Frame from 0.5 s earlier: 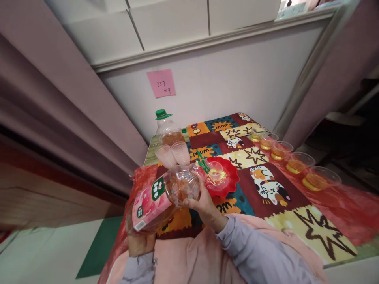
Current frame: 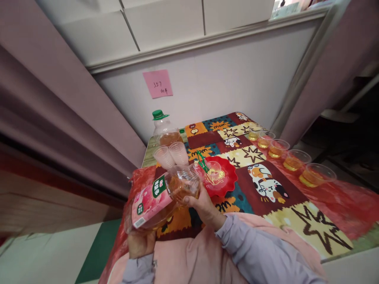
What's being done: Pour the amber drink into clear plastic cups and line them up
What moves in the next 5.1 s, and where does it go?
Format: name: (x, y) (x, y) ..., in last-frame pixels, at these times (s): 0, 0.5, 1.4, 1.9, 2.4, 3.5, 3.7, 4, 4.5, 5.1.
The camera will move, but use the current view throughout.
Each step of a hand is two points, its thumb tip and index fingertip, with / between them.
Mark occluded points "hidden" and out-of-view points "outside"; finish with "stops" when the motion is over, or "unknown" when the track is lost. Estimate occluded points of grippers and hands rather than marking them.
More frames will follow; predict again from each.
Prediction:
right hand: (182, 202)/(187, 173) (183, 197)/(187, 174) (186, 191)/(187, 177) (187, 190)/(186, 177) stops

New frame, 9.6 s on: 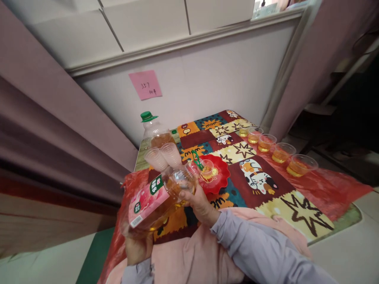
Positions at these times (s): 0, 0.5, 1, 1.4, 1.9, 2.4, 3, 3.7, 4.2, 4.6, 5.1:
open drink bottle with pink label: (161, 197) (164, 196) (164, 197) (167, 193) (171, 195) (170, 197) (161, 199) (161, 202) stops
clear plastic cup: (206, 169) (206, 169) (206, 169) (206, 169) (206, 174) (205, 169) (203, 169) (235, 127) (231, 132) stops
left hand: (132, 212)/(136, 199) (125, 216)/(139, 200) (147, 220)/(127, 194) (168, 215)/(145, 187) (173, 218)/(150, 188) (172, 220)/(147, 191) (161, 217)/(138, 191) (159, 217)/(137, 194) (158, 219)/(134, 194) (160, 221)/(133, 196) (161, 227)/(134, 199)
right hand: (178, 194)/(184, 172) (175, 200)/(186, 170) (168, 219)/(177, 180) (166, 224)/(176, 179) (209, 182)/(208, 167) (204, 172)/(204, 160) (202, 173)/(201, 157) (230, 128)/(233, 117) (230, 132)/(234, 122) (230, 133)/(235, 124) (182, 143)/(182, 143)

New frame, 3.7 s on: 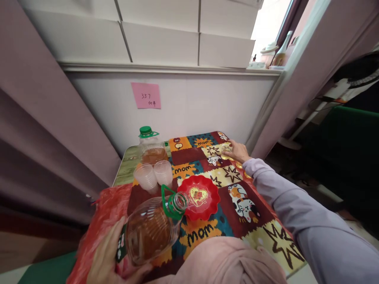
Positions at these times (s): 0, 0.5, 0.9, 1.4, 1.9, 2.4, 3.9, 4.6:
open drink bottle with pink label: (149, 231) (146, 232) (147, 233) (149, 233) (151, 233) (151, 232) (146, 227) (158, 226)
clear plastic cup: (163, 172) (163, 172) (163, 172) (163, 172) (163, 176) (167, 161) (200, 195) (200, 195)
left hand: (144, 251)/(122, 221) (141, 253)/(119, 222) (144, 257)/(118, 224) (147, 265)/(118, 228) (153, 263)/(121, 229) (152, 263)/(121, 228) (147, 258)/(116, 222) (159, 259)/(128, 218)
right hand: (224, 152)/(227, 142) (222, 155)/(226, 146) (222, 156)/(227, 148) (180, 163)/(179, 163) (165, 179)/(166, 181) (168, 167)/(170, 171) (173, 260)/(168, 198) (165, 261)/(168, 204)

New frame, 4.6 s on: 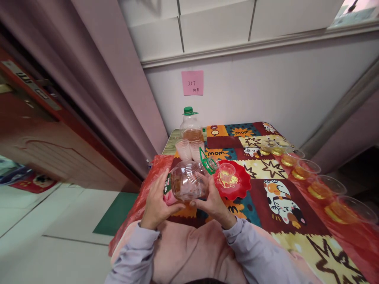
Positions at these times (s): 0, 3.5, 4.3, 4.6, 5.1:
left hand: (185, 205)/(169, 170) (158, 186)/(156, 178) (160, 185)/(160, 180) (160, 185)/(159, 178) (160, 185)/(157, 177)
right hand: (189, 203)/(197, 170) (199, 186)/(204, 170) (201, 184)/(203, 173) stops

